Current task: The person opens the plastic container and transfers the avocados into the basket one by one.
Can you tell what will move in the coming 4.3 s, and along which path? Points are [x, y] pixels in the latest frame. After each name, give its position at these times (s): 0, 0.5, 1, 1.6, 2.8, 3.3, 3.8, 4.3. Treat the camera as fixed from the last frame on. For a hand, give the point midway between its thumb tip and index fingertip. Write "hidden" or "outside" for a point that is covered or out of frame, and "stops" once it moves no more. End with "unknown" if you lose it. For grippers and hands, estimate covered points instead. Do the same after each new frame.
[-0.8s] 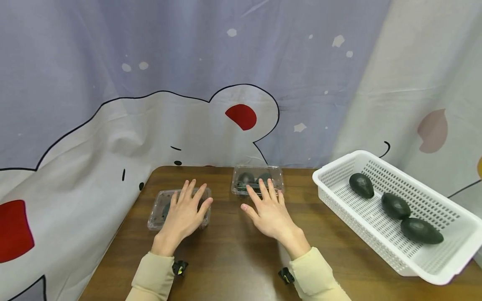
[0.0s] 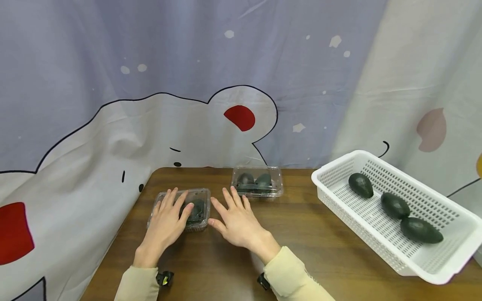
left hand: [191, 197] [181, 202] [163, 206] [150, 210] [155, 223] stops

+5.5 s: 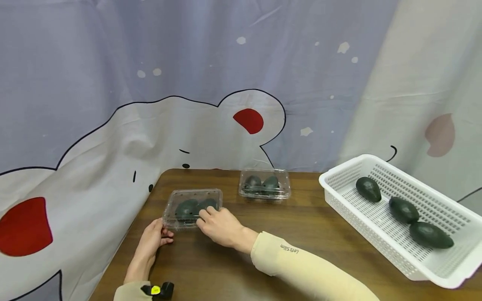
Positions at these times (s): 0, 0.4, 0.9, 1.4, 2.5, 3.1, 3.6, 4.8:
left hand: [166, 221] [165, 223] [165, 225] [168, 210] [172, 206] [172, 206] [171, 206] [173, 202]
right hand: [205, 221] [207, 217] [206, 208] [203, 202] [208, 168] [212, 161] [215, 158] [199, 175]

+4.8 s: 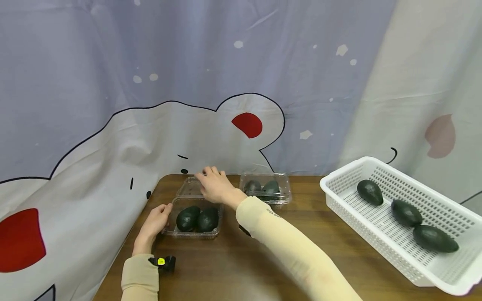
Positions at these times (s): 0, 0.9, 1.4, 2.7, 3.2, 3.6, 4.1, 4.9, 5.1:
dark green avocado: [188, 218] [186, 220] [185, 220] [188, 211] [192, 206] [200, 199] [215, 191] [252, 172] [263, 168]
right hand: [198, 181] [173, 224] [180, 222] [183, 211] [187, 206] [195, 200] [210, 192] [247, 173] [258, 169]

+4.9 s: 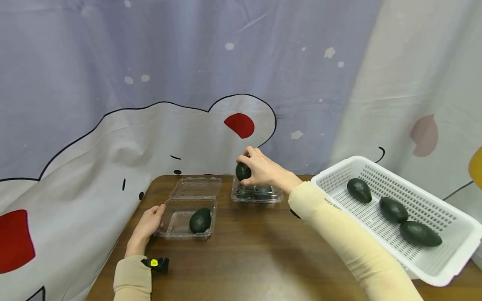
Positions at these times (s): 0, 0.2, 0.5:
dark green avocado: [244, 171] [255, 167] hidden
right hand: [239, 172] [250, 168] unknown

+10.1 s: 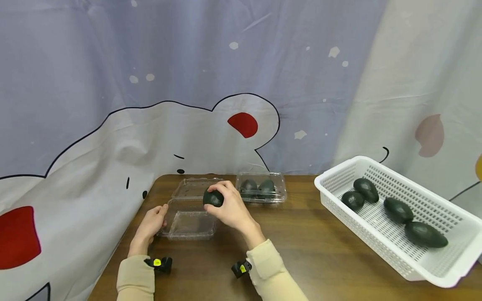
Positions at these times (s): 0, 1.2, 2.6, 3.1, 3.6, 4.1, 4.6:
dark green avocado: [214, 199] [265, 176] [368, 185] [372, 201] [371, 208] [371, 213] [381, 221]
right hand: [207, 198] [258, 174] [358, 185] [363, 203] [362, 211] stops

